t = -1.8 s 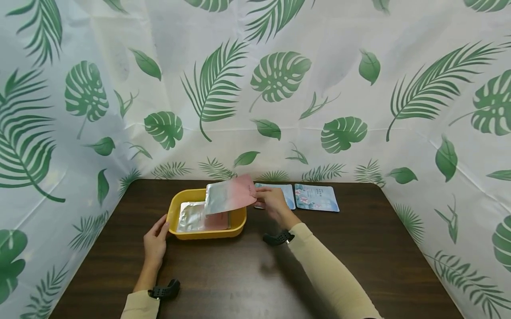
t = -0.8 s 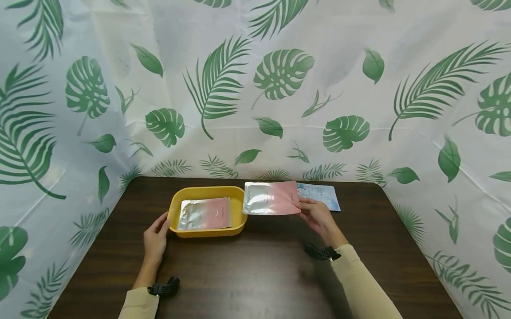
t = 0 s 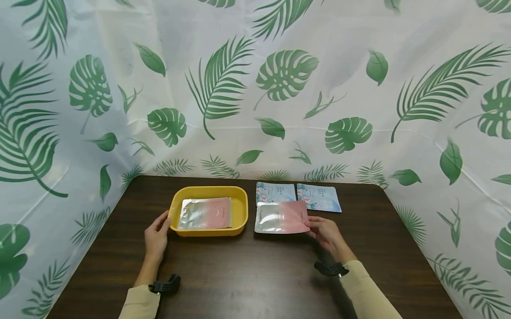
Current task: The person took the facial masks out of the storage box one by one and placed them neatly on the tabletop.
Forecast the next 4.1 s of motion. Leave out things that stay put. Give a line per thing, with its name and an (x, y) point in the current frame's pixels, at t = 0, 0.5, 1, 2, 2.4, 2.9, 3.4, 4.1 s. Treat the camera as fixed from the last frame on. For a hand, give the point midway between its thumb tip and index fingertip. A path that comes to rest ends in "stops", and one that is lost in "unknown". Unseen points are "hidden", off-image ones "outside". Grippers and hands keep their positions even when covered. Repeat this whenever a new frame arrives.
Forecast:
right hand: (312, 219) (311, 222) (311, 228) (311, 219) (300, 211) (287, 202) (275, 194) (257, 189)

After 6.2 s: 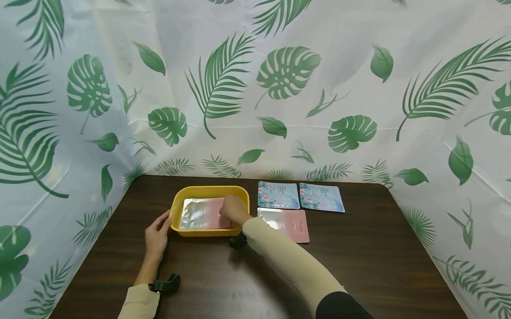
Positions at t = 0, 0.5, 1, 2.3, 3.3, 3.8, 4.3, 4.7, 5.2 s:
pink and silver facial mask packet: (206, 214) (204, 214) (203, 213) (204, 210) (213, 205) (223, 200) (233, 197) (249, 199) (272, 202)
right hand: (233, 213) (233, 215) (233, 212) (230, 206) (243, 200) (253, 197) (264, 194) (281, 198) (305, 203)

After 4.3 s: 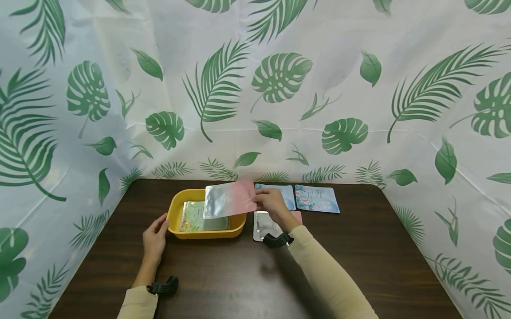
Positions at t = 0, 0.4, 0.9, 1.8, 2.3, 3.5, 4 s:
pink and silver facial mask packet: (230, 198) (245, 200) (268, 203) (308, 214) (324, 223) (329, 229) (329, 230)
right hand: (260, 196) (276, 199) (300, 204) (338, 215) (356, 224) (364, 231) (357, 222)

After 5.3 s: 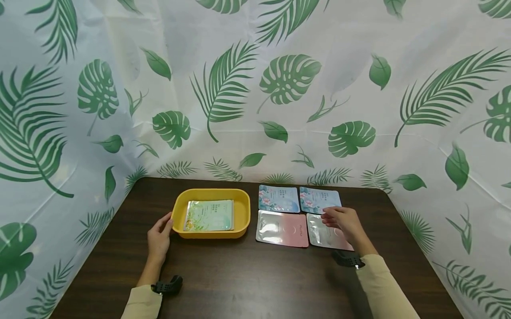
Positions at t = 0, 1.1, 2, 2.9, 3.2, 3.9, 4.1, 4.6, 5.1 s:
right hand: (332, 208) (296, 195) (268, 184) (240, 197) (235, 208) (235, 213) (235, 213) (233, 214) (230, 213)

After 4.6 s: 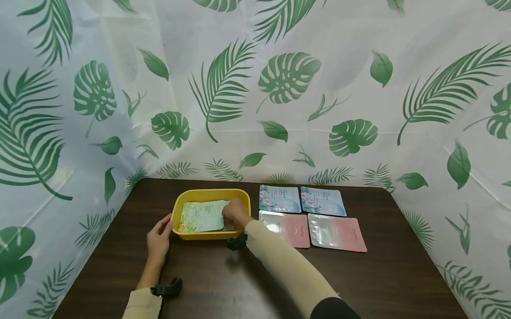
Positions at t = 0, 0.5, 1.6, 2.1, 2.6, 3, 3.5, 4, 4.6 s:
green floral facial mask packet: (203, 216) (202, 215) (205, 211) (213, 204) (221, 200) (234, 199) (251, 201) (270, 215) (283, 249)
right hand: (233, 215) (230, 213) (232, 205) (240, 201) (249, 198) (263, 196) (281, 200) (300, 216) (312, 248)

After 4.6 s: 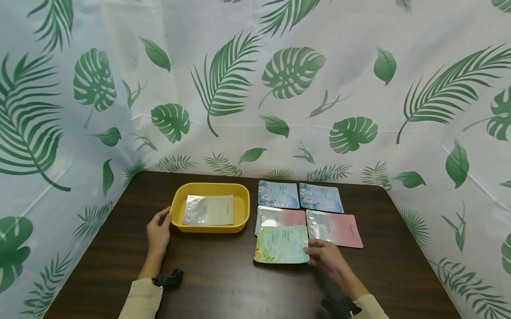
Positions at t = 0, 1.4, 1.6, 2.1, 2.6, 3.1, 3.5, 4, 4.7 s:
green floral facial mask packet: (282, 245) (284, 259) stops
right hand: (311, 244) (322, 257) (322, 248) (316, 227) (303, 210) (289, 197) (277, 192) (260, 188) (239, 193)

